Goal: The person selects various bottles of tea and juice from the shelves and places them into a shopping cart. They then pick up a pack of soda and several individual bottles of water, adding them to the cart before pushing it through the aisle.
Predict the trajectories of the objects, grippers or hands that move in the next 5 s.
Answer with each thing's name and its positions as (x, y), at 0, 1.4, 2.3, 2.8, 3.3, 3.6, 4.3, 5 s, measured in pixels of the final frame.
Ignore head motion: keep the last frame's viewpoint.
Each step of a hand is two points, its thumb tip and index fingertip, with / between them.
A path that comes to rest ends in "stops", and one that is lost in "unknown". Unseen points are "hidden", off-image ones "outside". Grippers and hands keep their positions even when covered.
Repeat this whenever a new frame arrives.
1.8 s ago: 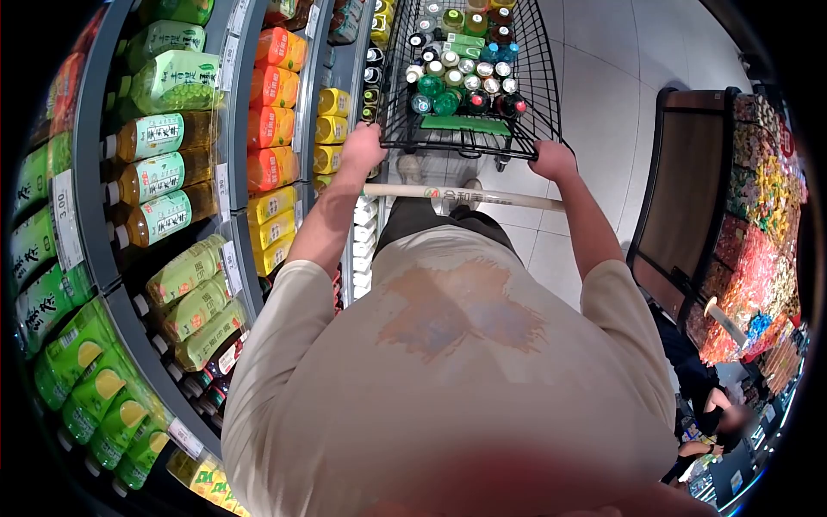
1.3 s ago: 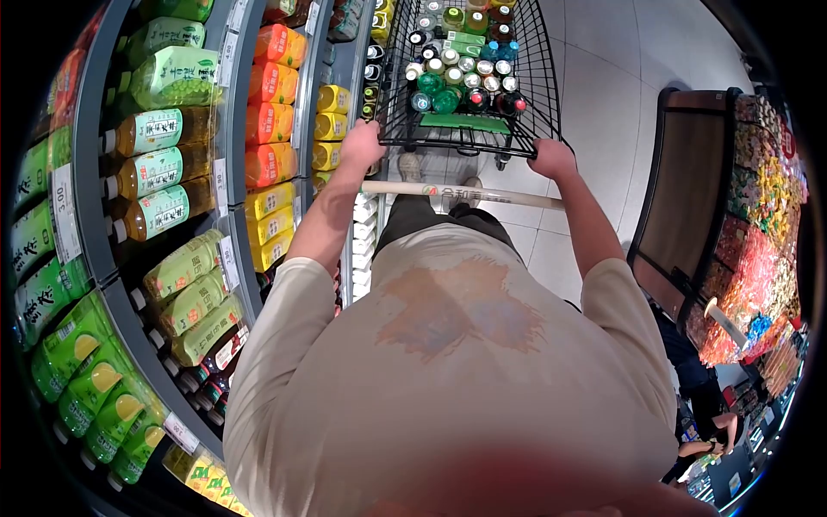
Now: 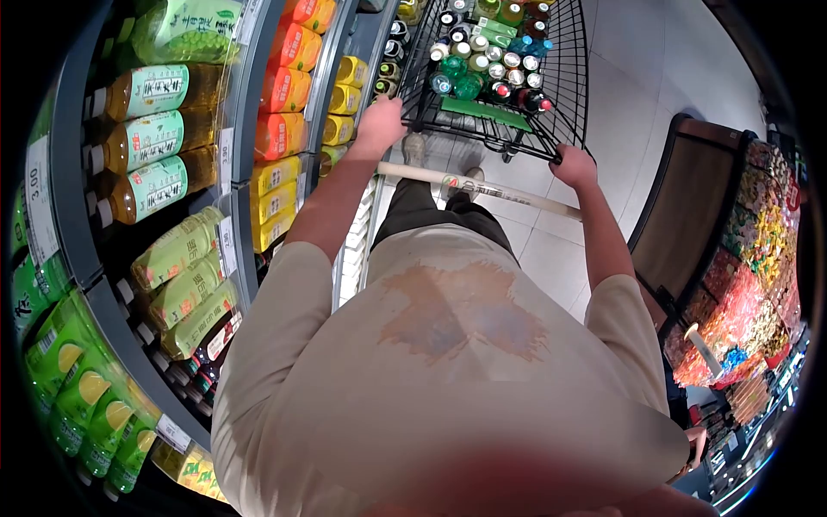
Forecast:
black wire shopping cart: (488, 85) (481, 84) (493, 112) (479, 109) (490, 102) (506, 97) (518, 87) (494, 91)
left hand: (402, 127)/(397, 111) (401, 126)/(395, 109) (413, 151)/(411, 132) (413, 149)/(409, 128) (416, 146)/(412, 124) (419, 143)/(417, 120) (423, 135)/(422, 111) (425, 132)/(423, 102)
right hand: (556, 164)/(562, 160) (554, 164)/(560, 158) (567, 196)/(567, 194) (563, 194)/(564, 192) (560, 192)/(560, 191) (558, 190)/(556, 191) (563, 179)/(563, 180) (566, 178)/(565, 177)

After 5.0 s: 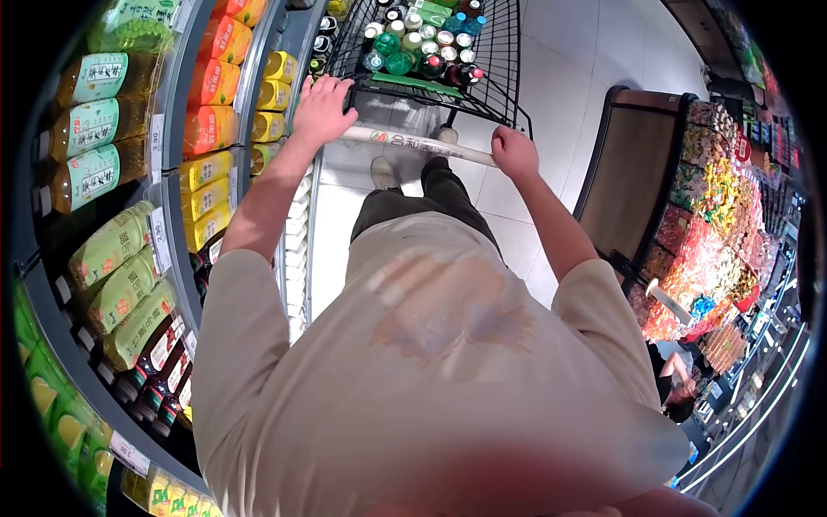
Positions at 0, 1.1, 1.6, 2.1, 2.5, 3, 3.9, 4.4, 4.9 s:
black wire shopping cart: (419, 62) (439, 49) (447, 51) stops
left hand: (351, 108)/(348, 80) (354, 104)/(358, 75) (358, 106)/(363, 77) (355, 107)/(360, 77) (358, 102)/(365, 74) (359, 104)/(364, 75) (401, 99)/(398, 80) stops
right hand: (499, 140)/(498, 140) (481, 151)/(474, 158) (481, 150)/(474, 158) (482, 149)/(474, 156) (481, 150)/(473, 159) (485, 141)/(476, 145) (484, 142)/(476, 145) stops

